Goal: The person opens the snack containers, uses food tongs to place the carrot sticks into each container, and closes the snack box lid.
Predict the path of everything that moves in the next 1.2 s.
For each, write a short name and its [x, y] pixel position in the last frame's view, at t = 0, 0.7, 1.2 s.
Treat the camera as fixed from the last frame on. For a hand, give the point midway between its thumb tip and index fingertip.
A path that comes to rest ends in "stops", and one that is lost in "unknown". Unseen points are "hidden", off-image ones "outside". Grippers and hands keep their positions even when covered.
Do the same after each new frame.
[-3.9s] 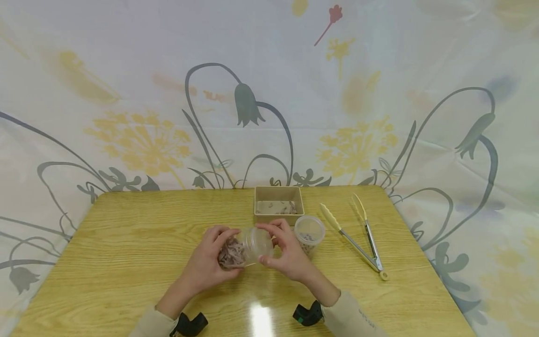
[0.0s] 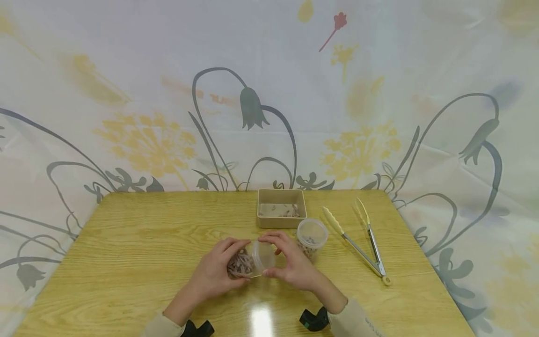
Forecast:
clear plastic snack container: [247, 260] [247, 254] [243, 249]
round translucent lid: [264, 256] [256, 246] [245, 237]
left hand: [253, 260] [250, 253] [247, 246]
right hand: [262, 255] [265, 249] [272, 244]

